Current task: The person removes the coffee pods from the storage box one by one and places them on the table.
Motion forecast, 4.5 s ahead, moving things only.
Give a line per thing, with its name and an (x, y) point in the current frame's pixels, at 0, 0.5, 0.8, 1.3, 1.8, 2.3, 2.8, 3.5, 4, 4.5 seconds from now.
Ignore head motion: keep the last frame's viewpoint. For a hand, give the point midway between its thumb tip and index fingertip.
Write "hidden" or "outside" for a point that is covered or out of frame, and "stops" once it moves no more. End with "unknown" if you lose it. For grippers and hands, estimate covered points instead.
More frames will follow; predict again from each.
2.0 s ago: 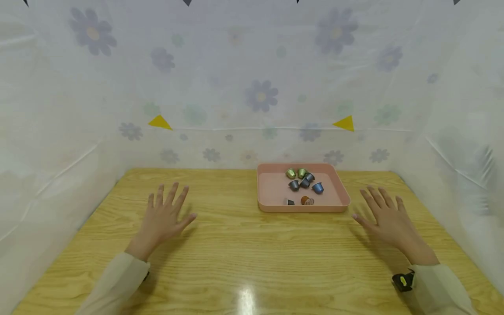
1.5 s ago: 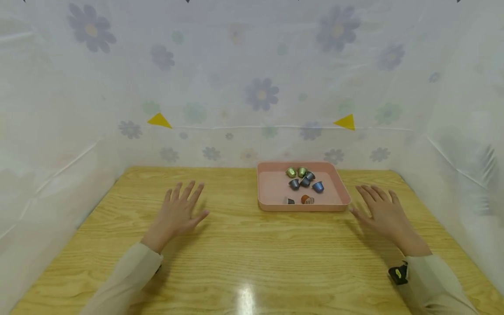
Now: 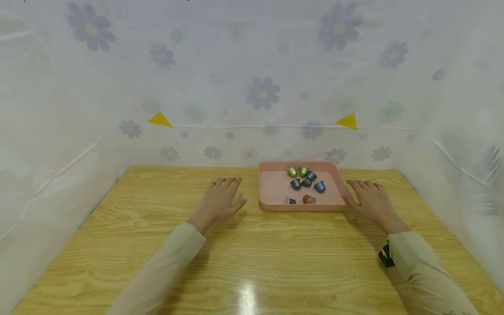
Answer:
left hand: (246, 189) (256, 188) (262, 186) (267, 187) (265, 189) (265, 190) (263, 191) (259, 195) stops
right hand: (348, 189) (349, 188) (348, 188) (345, 188) (344, 189) (344, 189) (342, 191) (339, 193) stops

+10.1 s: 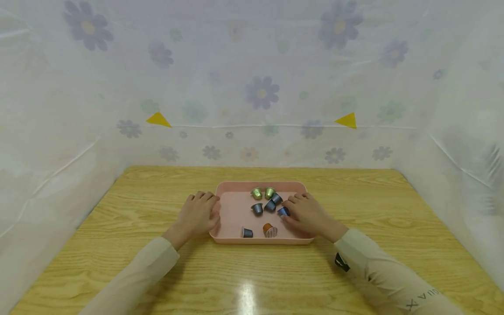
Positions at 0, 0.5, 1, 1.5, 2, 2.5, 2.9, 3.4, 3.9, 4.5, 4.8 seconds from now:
blue coffee pod: (283, 212) (283, 212) (283, 212) (284, 213) (285, 213) (287, 211) (291, 207) (297, 200) (302, 191) (313, 188) (317, 189)
right hand: (284, 213) (285, 213) (283, 214) (281, 213) (282, 213) (285, 212) (289, 209) (295, 201) (302, 193) (313, 189) (317, 190)

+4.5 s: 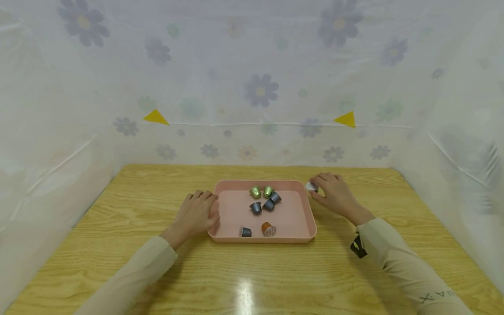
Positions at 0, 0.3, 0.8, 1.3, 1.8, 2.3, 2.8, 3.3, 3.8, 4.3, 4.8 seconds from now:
blue coffee pod: (312, 187) (316, 188) (318, 191) (318, 193) stops
right hand: (312, 188) (315, 189) (318, 193) (318, 194) (320, 194) (321, 195) (321, 193) (318, 190) (307, 192) (296, 196) (289, 199)

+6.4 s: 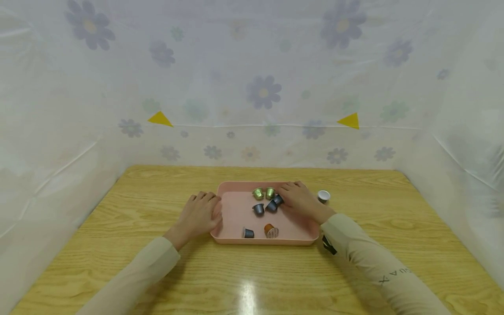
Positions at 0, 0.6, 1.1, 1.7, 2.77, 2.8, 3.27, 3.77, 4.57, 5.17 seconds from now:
dark gray coffee pod: (278, 200) (278, 200) (278, 200) (280, 201) (292, 197) (293, 197) (302, 193) (314, 191) (331, 191) (338, 195)
right hand: (279, 198) (279, 200) (279, 201) (280, 201) (291, 197) (291, 197) (300, 194) (311, 192) (329, 193) (336, 195)

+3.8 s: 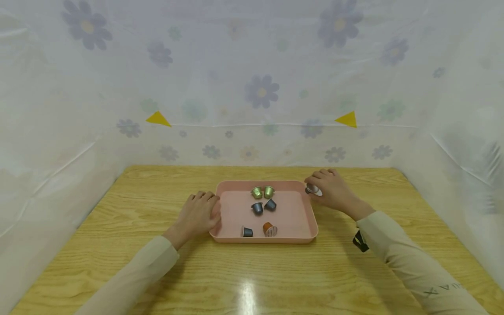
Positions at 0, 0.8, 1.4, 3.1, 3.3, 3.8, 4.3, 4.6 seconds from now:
dark gray coffee pod: (313, 189) (330, 189) (336, 193) stops
right hand: (309, 190) (327, 191) (334, 194) (334, 196) (334, 194) (328, 192) (317, 195) (310, 196)

